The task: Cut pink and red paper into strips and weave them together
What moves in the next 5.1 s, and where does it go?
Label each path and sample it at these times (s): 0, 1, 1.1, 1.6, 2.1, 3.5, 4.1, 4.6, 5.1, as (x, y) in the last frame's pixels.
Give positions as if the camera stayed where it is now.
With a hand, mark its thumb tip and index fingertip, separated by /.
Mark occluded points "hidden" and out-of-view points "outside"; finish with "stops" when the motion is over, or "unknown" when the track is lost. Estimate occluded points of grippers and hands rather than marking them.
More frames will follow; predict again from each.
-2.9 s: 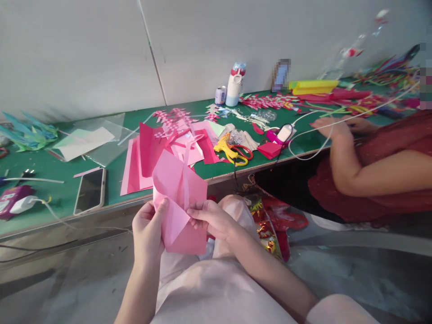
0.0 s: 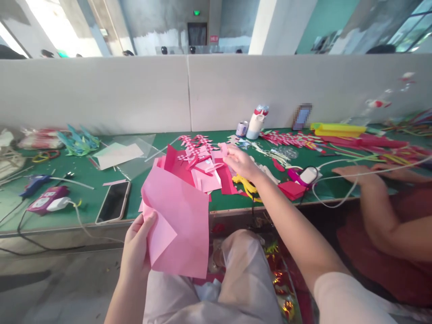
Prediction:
pink paper sheet: (177, 223) (178, 214) (178, 217) (184, 227) (165, 201) (156, 191) stops
long pink paper strip: (213, 160) (221, 171) stops
left hand: (159, 213)/(158, 209) (155, 212)/(159, 212) (148, 215)/(155, 217) (156, 238)/(159, 240) (147, 211)/(148, 209) (166, 210)/(168, 198) (169, 206)/(169, 197) (182, 209)/(184, 202) (190, 212)/(195, 207)
right hand: (223, 157)/(218, 156) (205, 218)/(203, 226) (207, 220)/(204, 221) (215, 224)/(212, 223) (219, 189)/(223, 185) (168, 222)/(171, 204) (203, 196)/(201, 189) (200, 204)/(200, 198) (204, 212)/(202, 209)

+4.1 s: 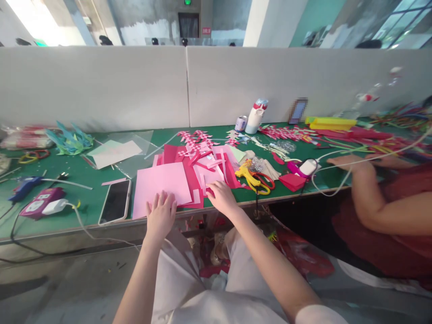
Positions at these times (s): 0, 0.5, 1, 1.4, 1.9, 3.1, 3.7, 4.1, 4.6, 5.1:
long pink paper strip: (224, 166) (224, 166) (224, 166) (224, 166) (224, 166) (225, 164) (211, 192) (215, 212) (208, 213) (214, 212)
short folded pink paper strip: (203, 184) (203, 184) (205, 190) (212, 178) (195, 178) (193, 183) stops
left hand: (175, 202)/(174, 194) (188, 205)/(189, 199) (197, 207)/(201, 203) (195, 206)/(199, 203) (192, 205)/(196, 201) (196, 206)/(200, 202) (209, 189)/(213, 190) (198, 191)/(198, 190) (200, 197)/(201, 199) (211, 211)/(211, 219)
right hand: (208, 191)/(206, 185) (206, 200)/(205, 194) (210, 207)/(208, 205) (225, 171)/(221, 174) (195, 187)/(195, 190) (227, 167)/(227, 168) (215, 196)/(215, 200) (221, 209)/(213, 211) (218, 217)/(213, 221) (211, 207)/(209, 203)

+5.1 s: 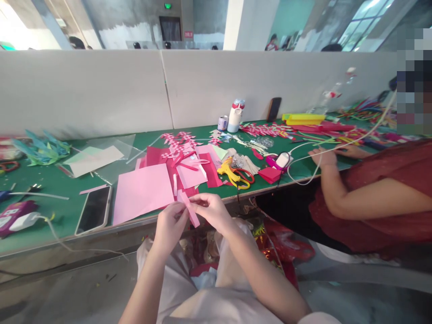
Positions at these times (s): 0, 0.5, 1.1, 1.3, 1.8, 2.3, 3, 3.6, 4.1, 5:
long pink paper strip: (190, 209) (194, 218) (190, 222) (189, 221) (188, 221) (187, 215) (183, 217) (198, 300) outside (211, 160)
left hand: (189, 209)/(189, 217) (187, 203)/(186, 204) (183, 203)/(180, 205) (182, 203)/(179, 205) (182, 203)/(179, 205) (178, 198)/(175, 202) (170, 197)/(168, 200) (174, 218)/(172, 219) (187, 240)/(184, 239) (187, 170)/(184, 174)
right hand: (187, 205)/(187, 201) (187, 212)/(188, 209) (182, 217)/(187, 214) (182, 217)/(187, 214) (181, 216)/(187, 216) (182, 219)/(186, 222) (185, 222)/(185, 222) (192, 242)/(192, 242) (207, 262)/(206, 261) (212, 178)/(210, 176)

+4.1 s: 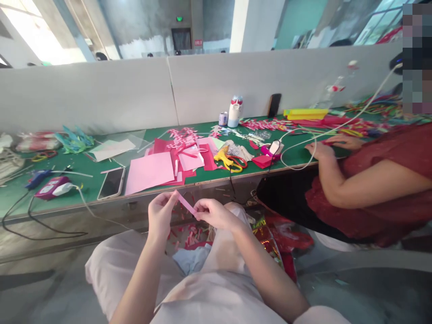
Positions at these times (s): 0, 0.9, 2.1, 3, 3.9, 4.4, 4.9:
long pink paper strip: (187, 205) (194, 154) (186, 159) (190, 164) (195, 162) (192, 155) (192, 157)
left hand: (178, 193)/(177, 197) (185, 152)/(183, 156) (173, 157)/(175, 159) (189, 164)/(192, 164) (195, 162)/(197, 164) (188, 148)/(187, 154) (186, 151)/(185, 157)
right hand: (195, 216)/(195, 216) (206, 159)/(205, 158) (197, 161)/(195, 161) (195, 163)/(192, 163) (202, 161)/(199, 160) (195, 155)/(194, 160) (199, 157)/(198, 161)

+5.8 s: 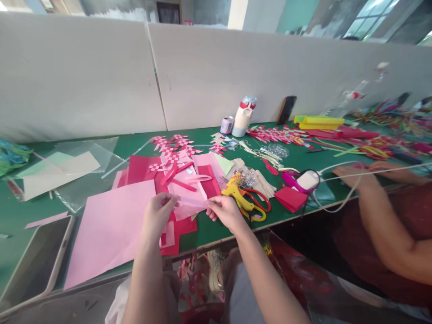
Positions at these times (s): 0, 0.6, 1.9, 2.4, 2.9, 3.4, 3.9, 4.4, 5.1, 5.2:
long pink paper strip: (191, 203) (189, 204) (185, 209) (176, 195) (181, 200) (176, 183) (181, 185) (177, 184) (197, 211) (199, 215)
red paper strip: (184, 185) (184, 185) (181, 186) (197, 174) (195, 211) (199, 203) (197, 197) (197, 198) (190, 194) (190, 193)
left hand: (180, 195)/(177, 201) (176, 197)/(175, 205) (171, 209)/(171, 213) (167, 199)/(167, 201) (168, 199)/(167, 202) (161, 190)/(159, 190) (164, 192)/(162, 193) (161, 192)/(159, 192) (174, 204)/(174, 206) (177, 204)/(178, 206)
right hand: (205, 201)/(207, 210) (204, 196)/(204, 202) (192, 190)/(190, 186) (208, 178)/(207, 173) (207, 209)/(207, 201) (210, 197)/(208, 191) (212, 189)/(209, 182) (212, 189)/(211, 183) (204, 190)/(205, 185) (201, 190)/(202, 185)

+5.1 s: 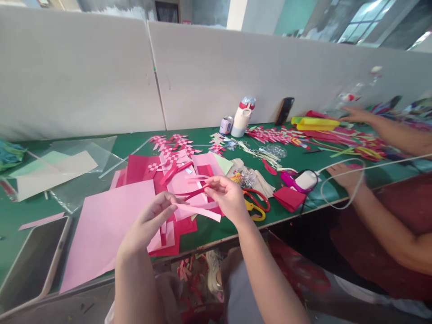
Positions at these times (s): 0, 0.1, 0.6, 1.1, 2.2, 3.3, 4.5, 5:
long pink paper strip: (198, 211) (200, 215) (198, 204) (197, 206) (183, 186) (188, 186) (185, 191) (186, 191)
red paper strip: (192, 193) (191, 193) (192, 196) (193, 188) (223, 210) (212, 206) (190, 206) (190, 204)
left hand: (175, 204)/(175, 206) (178, 204)/(179, 206) (173, 200)/(174, 203) (174, 201)/(175, 204) (164, 193)/(164, 191) (173, 196)/(175, 194) (185, 192)/(183, 193) (187, 193)/(186, 193)
right hand: (205, 190)/(206, 185) (202, 190)/(202, 185) (192, 200)/(193, 198) (201, 182)/(198, 193) (212, 186)/(211, 178) (202, 182)/(205, 176) (188, 190)/(188, 182) (191, 188)/(187, 186)

